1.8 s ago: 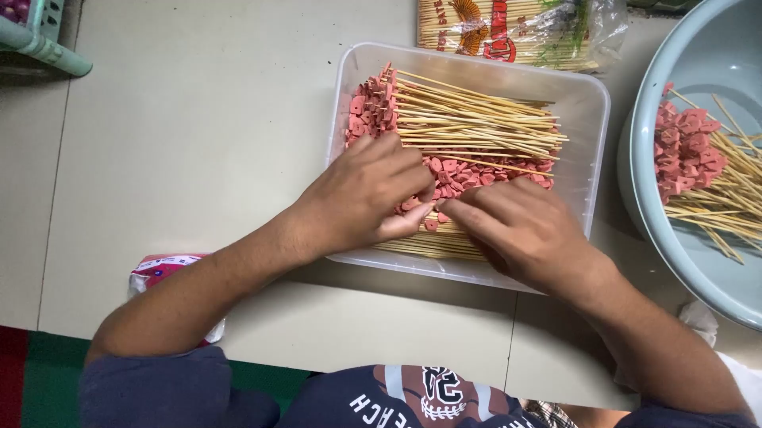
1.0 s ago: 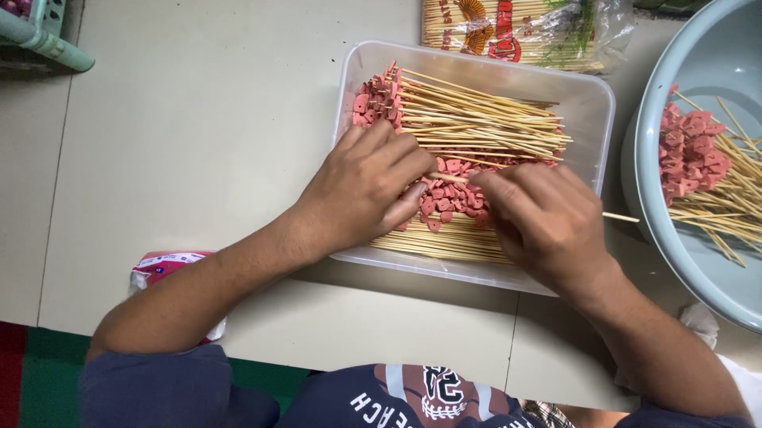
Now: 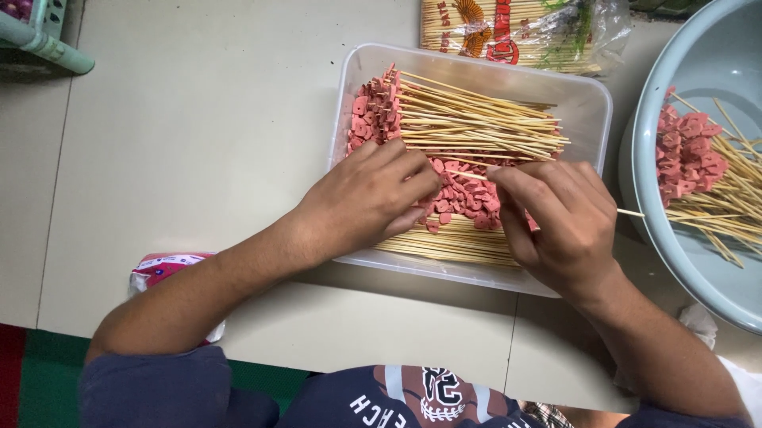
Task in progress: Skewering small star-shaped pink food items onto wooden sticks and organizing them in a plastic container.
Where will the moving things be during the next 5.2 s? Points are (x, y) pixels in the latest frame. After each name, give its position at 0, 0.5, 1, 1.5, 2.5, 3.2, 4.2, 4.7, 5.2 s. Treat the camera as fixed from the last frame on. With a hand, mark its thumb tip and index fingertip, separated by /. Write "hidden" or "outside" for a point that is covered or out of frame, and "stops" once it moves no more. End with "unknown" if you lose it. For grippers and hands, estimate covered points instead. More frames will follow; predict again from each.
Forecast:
thin wooden skewer: (543, 193) (541, 193) (540, 195) (539, 196) (533, 193) (486, 127) hidden hidden hidden
small pink food piece: hidden (431, 176) (434, 177) (437, 181) (437, 177) (393, 114) hidden hidden hidden
left hand: (419, 209)/(428, 187) (429, 188)/(443, 165) (435, 188)/(446, 164) (436, 190)/(451, 166) (428, 180)/(427, 174) (381, 116)/(376, 116) (379, 107)/(375, 104) (385, 111)/(385, 106) (435, 210)/(438, 196)
right hand: (503, 182)/(490, 174) (498, 187)/(486, 182) (496, 188)/(483, 182) (491, 194)/(480, 185) (491, 188)/(477, 180) (536, 143)/(517, 138) (495, 165)/(499, 118) (506, 154)/(511, 122) (464, 222)/(457, 208)

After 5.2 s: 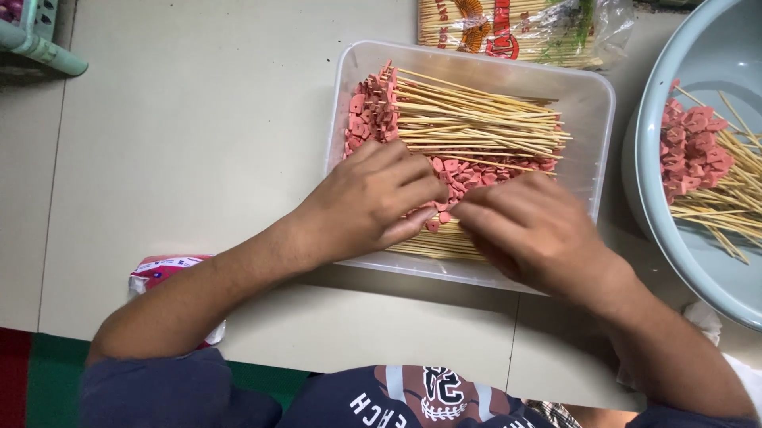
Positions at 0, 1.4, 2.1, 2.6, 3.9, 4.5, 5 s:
thin wooden skewer: hidden hidden hidden (514, 231) (551, 191) (546, 194) (541, 196)
left hand: (434, 209)/(437, 195) (401, 238)/(407, 221) (403, 229)/(406, 219) (420, 219)/(418, 204) (401, 204)/(410, 184) (429, 177)/(435, 162) (428, 179)/(429, 170)
right hand: (464, 222)/(456, 207) (466, 236)/(458, 228) (468, 233)/(460, 224) (466, 227)/(465, 223) (491, 186)/(487, 175) (502, 180)/(503, 174) (494, 186)/(495, 180)

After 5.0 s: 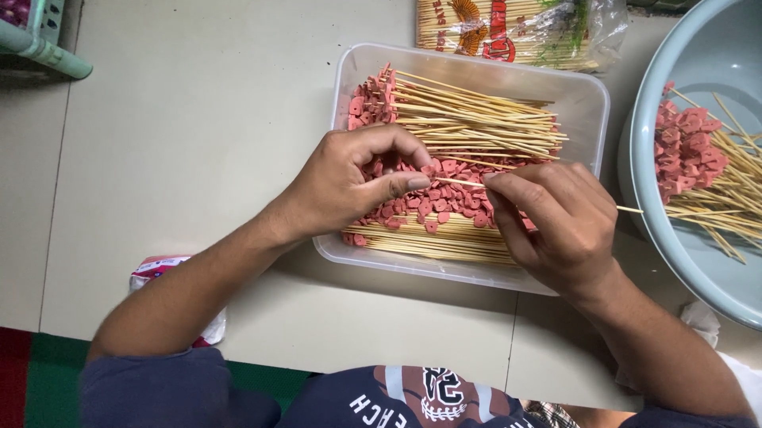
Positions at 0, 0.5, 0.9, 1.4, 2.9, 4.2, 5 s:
small pink food piece: (429, 174) (430, 173) (430, 171) (430, 172) (426, 174) (431, 180) (436, 190)
left hand: (426, 179)/(427, 170) (426, 179)/(433, 169) (427, 180)/(440, 162) (428, 178)/(441, 155) (431, 183)/(438, 164) (429, 188)/(434, 169) (431, 194)/(435, 180)
right hand: (492, 186)/(493, 180) (494, 182)/(495, 179) (493, 182)/(494, 178) (493, 185)/(495, 179) (487, 186)/(489, 179) (486, 187)/(486, 181) (477, 196)/(475, 189)

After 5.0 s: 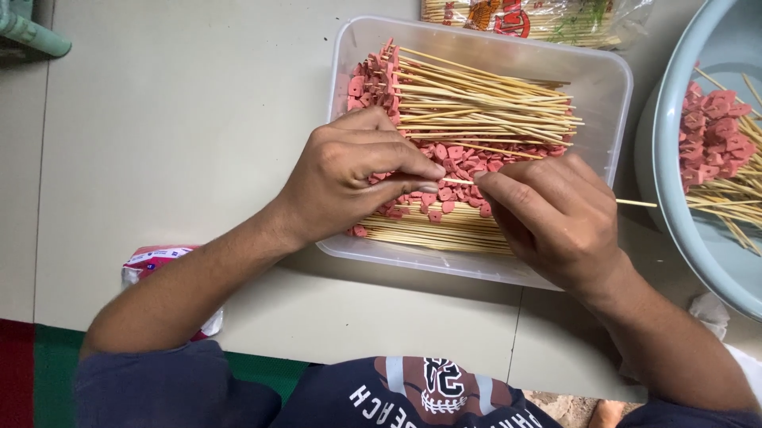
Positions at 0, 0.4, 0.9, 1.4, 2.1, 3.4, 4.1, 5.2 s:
thin wooden skewer: (547, 191) (536, 170) (493, 120) hidden hidden hidden hidden hidden
small pink food piece: (441, 181) (437, 153) (399, 95) hidden hidden hidden hidden hidden
left hand: (436, 184)/(440, 170) (435, 162)/(436, 140) (398, 102)/(395, 82) (392, 109)/(385, 97) (397, 136)/(386, 114) (423, 221)/(419, 204) (404, 226)/(411, 208) (401, 227)/(407, 210)
right hand: (485, 187)/(483, 179) (511, 160)/(509, 162) (517, 151)/(511, 139) (497, 169)/(499, 118) (492, 175)/(493, 129) (459, 221)/(471, 217) (464, 233)/(466, 220) (471, 226)/(467, 219)

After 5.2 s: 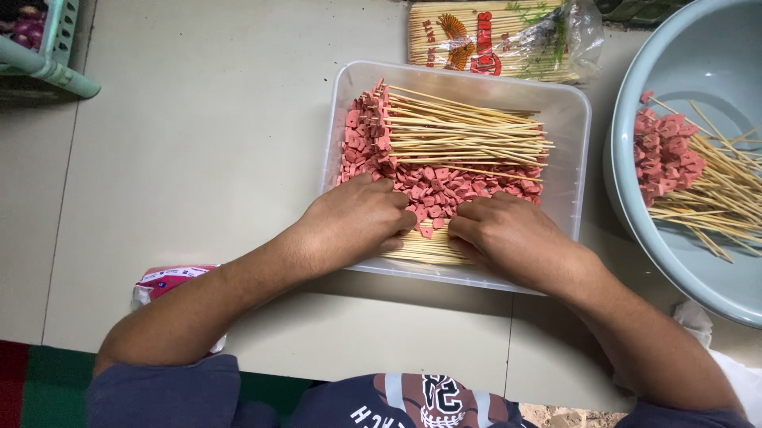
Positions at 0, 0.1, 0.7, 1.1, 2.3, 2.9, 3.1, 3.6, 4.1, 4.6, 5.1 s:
thin wooden skewer: hidden hidden (509, 224) (508, 188) (530, 203) (531, 203) (531, 204) (530, 203) (527, 205) (526, 204) (521, 209)
left hand: (396, 244)/(401, 228) (398, 240)/(400, 227) (416, 221)/(410, 210) (410, 178)/(415, 176) (406, 213)/(412, 193) (398, 214)/(409, 201) (396, 215)/(409, 203) (409, 221)/(416, 208) (421, 196)/(430, 177) (422, 201)/(433, 178) (429, 209)/(435, 185)
right hand: (461, 241)/(457, 235) (461, 240)/(456, 234) (452, 224)/(451, 219) (485, 186)/(478, 179) (479, 198)/(467, 187) (476, 199)/(466, 189) (476, 200)/(467, 190) (475, 197)/(466, 190) (476, 200)/(467, 196) (471, 202)/(462, 195) (470, 207)/(458, 199)

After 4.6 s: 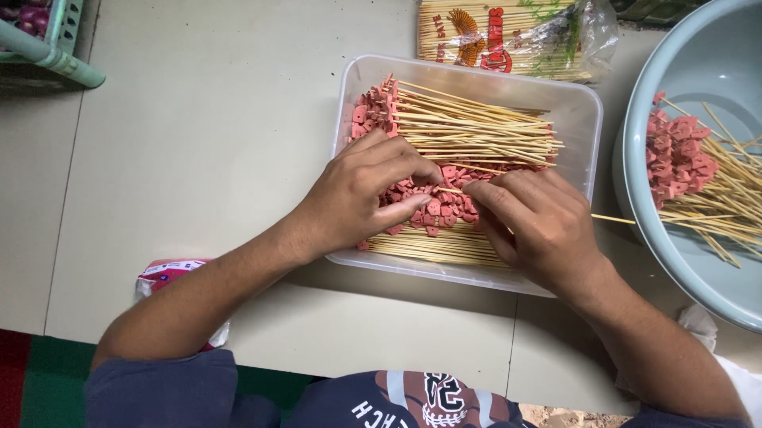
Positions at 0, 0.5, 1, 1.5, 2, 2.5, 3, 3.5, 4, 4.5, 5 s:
thin wooden skewer: (535, 204) (529, 209) (531, 202) (507, 184) hidden hidden hidden hidden hidden hidden hidden
small pink food piece: (433, 190) (434, 198) (444, 186) (414, 166) hidden hidden hidden hidden hidden hidden hidden
left hand: (429, 199)/(441, 175) (436, 207)/(442, 183) (433, 195)/(434, 174) (406, 168)/(403, 162) (376, 130)/(372, 126) (375, 132)/(369, 130) (404, 164)/(404, 151) (423, 229)/(423, 215) (407, 238)/(408, 221) (400, 236)/(402, 222) (403, 231)/(402, 218)
right hand: (478, 201)/(470, 194) (478, 206)/(465, 198) (481, 196)/(473, 189) (501, 187)/(489, 177) (497, 174)/(491, 144) (480, 189)/(475, 146) (495, 190)/(491, 155) (483, 210)/(473, 210) (462, 235)/(460, 231) stops

